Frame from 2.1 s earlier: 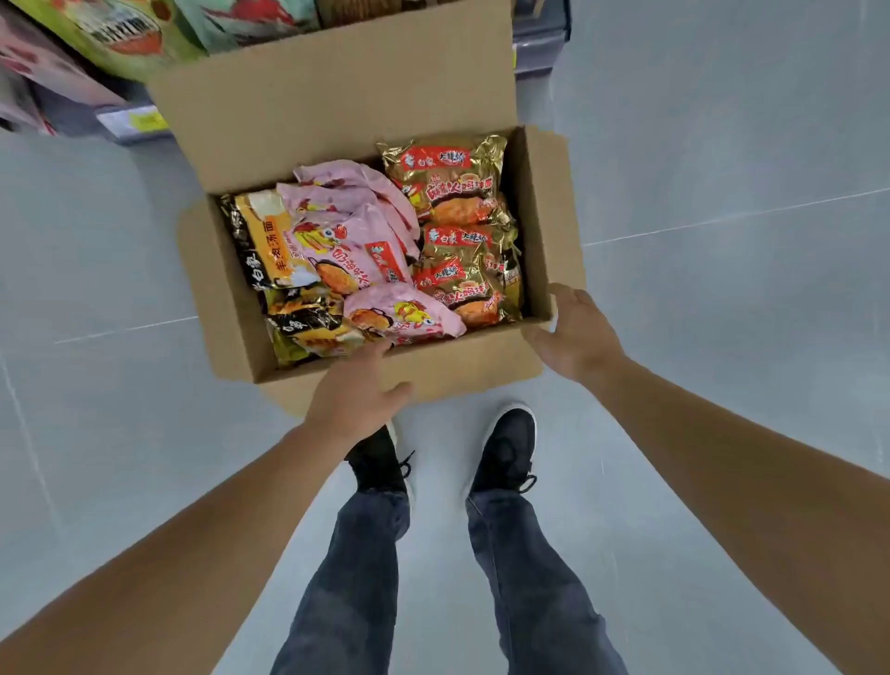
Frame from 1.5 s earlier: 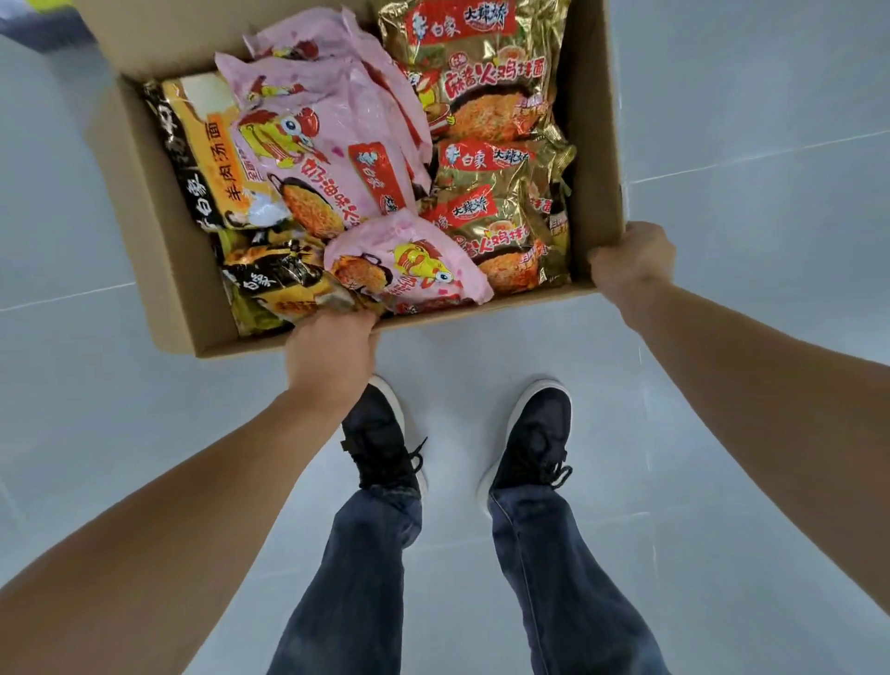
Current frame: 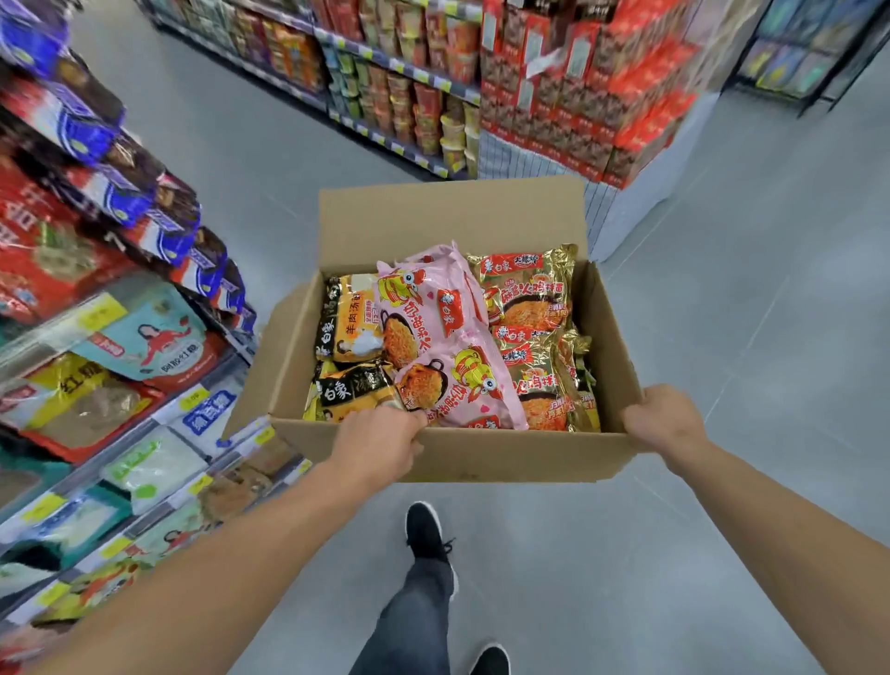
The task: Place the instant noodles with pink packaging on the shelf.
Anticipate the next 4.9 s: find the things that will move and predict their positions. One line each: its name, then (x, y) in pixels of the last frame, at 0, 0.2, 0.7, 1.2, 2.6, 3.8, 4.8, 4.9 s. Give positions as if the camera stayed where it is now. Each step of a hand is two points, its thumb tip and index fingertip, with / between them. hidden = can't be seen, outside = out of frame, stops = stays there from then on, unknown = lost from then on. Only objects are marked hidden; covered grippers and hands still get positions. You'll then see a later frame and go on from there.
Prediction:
open cardboard box of noodles: (448, 341) (442, 260) (391, 111) (323, 46) outside outside outside outside
pink instant noodle packet: (462, 385) (454, 289) (402, 127) (338, 55) outside outside outside outside
pink instant noodle packet: (428, 309) (425, 223) (375, 73) (305, 18) outside outside outside outside
left hand: (424, 440)/(417, 431) (423, 335)/(419, 327) (378, 161)/(377, 159) (326, 77)/(323, 78) (137, 3)/(133, 3) outside outside outside
right hand: (641, 422)/(635, 426) (620, 325)/(616, 330) (529, 148)/(524, 151) (432, 54)/(432, 53) outside outside outside outside

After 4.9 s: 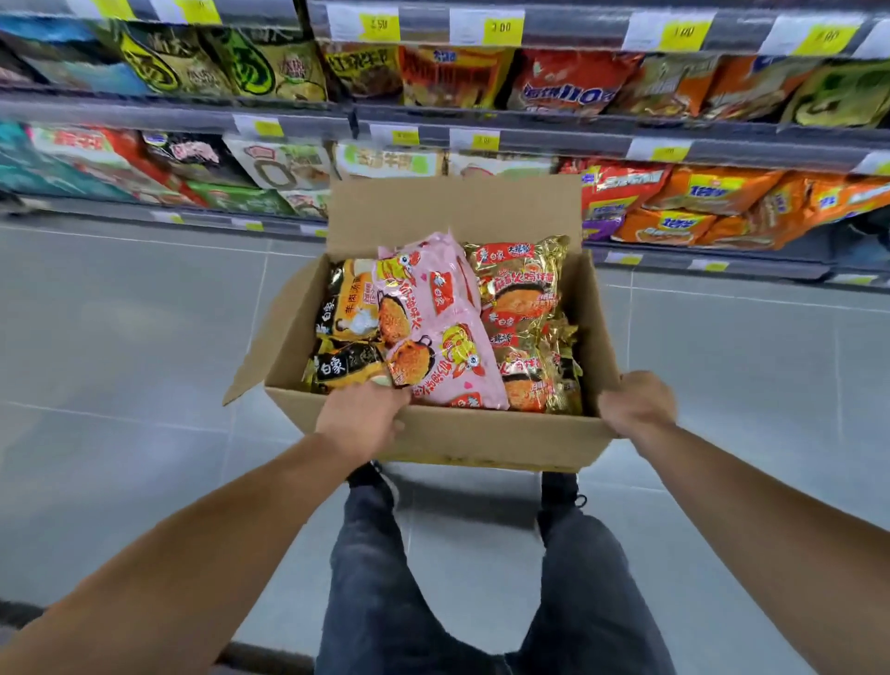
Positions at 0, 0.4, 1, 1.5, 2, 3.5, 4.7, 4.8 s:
open cardboard box of noodles: (442, 327) (350, 300) (359, 310) (355, 317) (342, 314) (310, 301) stops
pink instant noodle packet: (446, 362) (348, 335) (358, 335) (351, 354) (340, 350) (311, 330) (289, 353) (295, 352)
pink instant noodle packet: (423, 290) (329, 276) (347, 293) (335, 308) (324, 302) (282, 293) (343, 333) (347, 335)
pink instant noodle packet: hidden hidden (360, 270) (347, 280) (334, 275) (315, 289) stops
pink instant noodle packet: hidden hidden hidden (353, 271) (341, 267) (325, 271) stops
left hand: (404, 415)/(401, 408) (307, 368)/(307, 367) (331, 358)/(329, 358) (323, 373)/(325, 374) (311, 375)/(315, 374) (305, 343)/(306, 323) (293, 357)/(286, 357) (300, 358)/(292, 357)
right hand: (615, 401)/(610, 406) (470, 379)/(465, 380) (442, 371)/(436, 373) (426, 366)/(429, 372) (412, 362)/(417, 363) (301, 321)/(308, 324) (339, 316)/(348, 316) (343, 321)/(352, 320)

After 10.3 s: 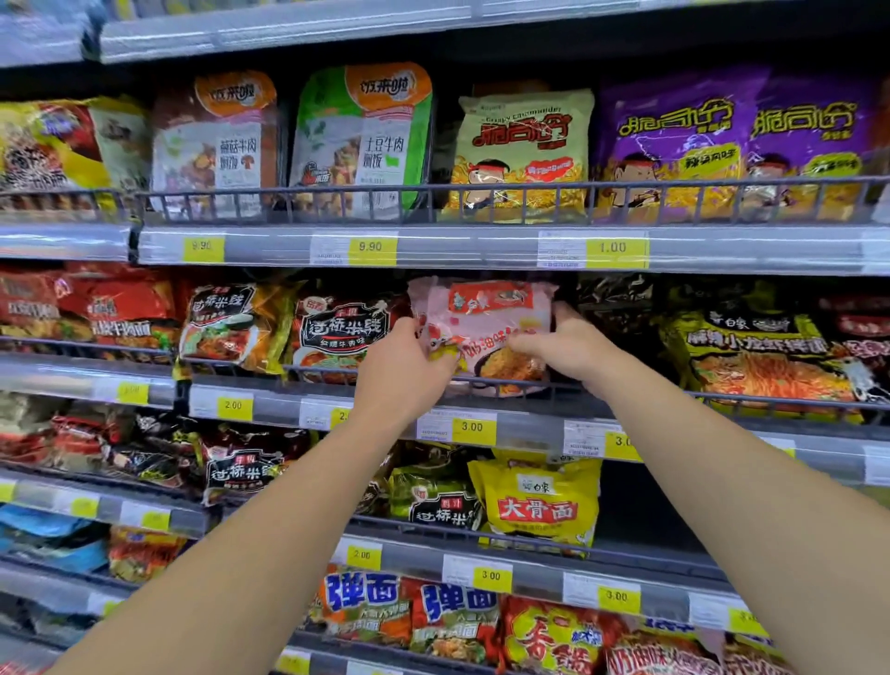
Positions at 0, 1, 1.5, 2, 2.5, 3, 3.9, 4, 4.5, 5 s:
pink instant noodle packet: (483, 334) (487, 321) (478, 318) (438, 315) (364, 361) stops
left hand: (452, 351)/(423, 328) (472, 359)/(461, 340) (471, 353)/(461, 368) (465, 369)/(462, 350) (363, 555)/(377, 498) outside outside outside outside outside
right hand: (502, 339)/(519, 325) (487, 333)/(552, 308) (523, 354)/(516, 322) (508, 366)/(518, 347) (408, 584)/(432, 523) outside outside outside outside outside

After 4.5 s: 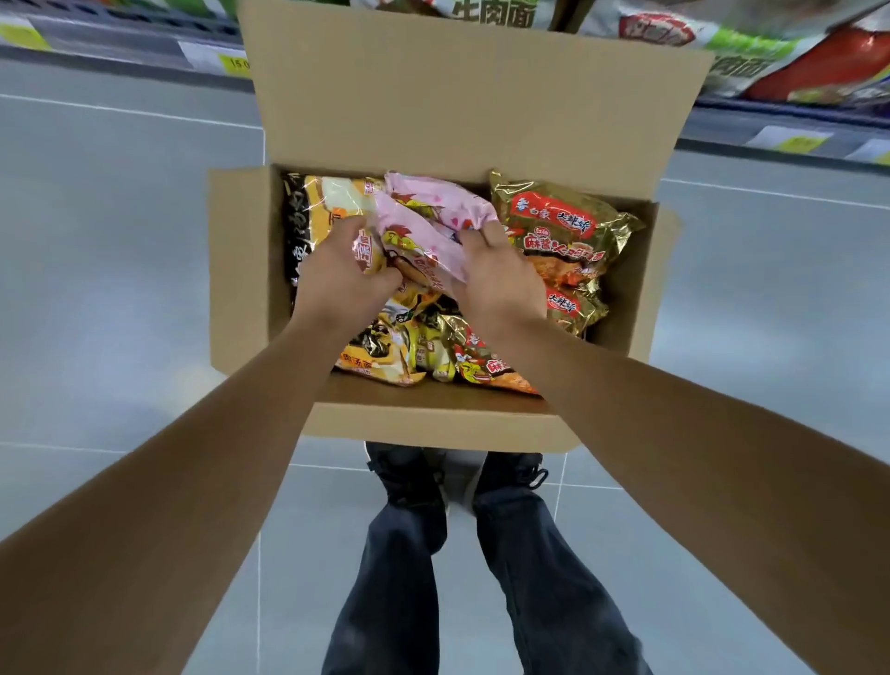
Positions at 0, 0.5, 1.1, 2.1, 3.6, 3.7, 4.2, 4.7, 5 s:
pink instant noodle packet: (417, 244) (493, 313) (414, 352) (258, 295) hidden hidden hidden hidden hidden
pink instant noodle packet: (442, 203) (442, 203) (442, 203) (714, 153) hidden hidden hidden hidden hidden
left hand: (393, 264)/(367, 214) (453, 315)/(407, 235) (398, 372)/(393, 357) (301, 335)/(264, 320) unknown
right hand: (449, 273)/(466, 240) (515, 266)/(510, 264) (436, 280)/(449, 260) (781, 184)/(804, 149) unknown

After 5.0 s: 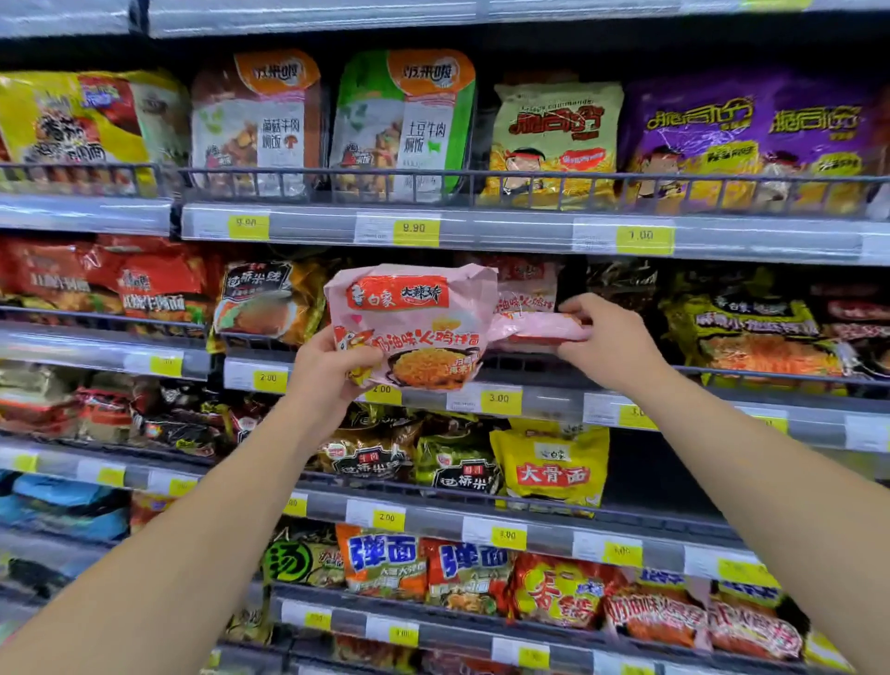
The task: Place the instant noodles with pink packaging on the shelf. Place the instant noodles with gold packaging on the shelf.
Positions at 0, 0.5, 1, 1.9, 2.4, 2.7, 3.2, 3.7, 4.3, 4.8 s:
pink instant noodle packet: (412, 326) (437, 323) (497, 309) (504, 311) (502, 310) (504, 311) (512, 311) (531, 308) (531, 308) hidden
left hand: (383, 355)/(377, 335) (425, 345)/(421, 331) (490, 319)/(487, 302) (516, 333)/(497, 305) (508, 328)/(489, 315) (499, 330)/(483, 322) (490, 340)/(474, 339) (454, 396)/(452, 361) outside/(304, 672) outside
right hand: (557, 350)/(562, 309) (533, 288)/(562, 303) (570, 331)/(560, 316) (539, 315)/(544, 299) (534, 318)/(569, 306) (541, 327)/(552, 324) (548, 321)/(574, 326) (514, 393)/(532, 369) outside outside

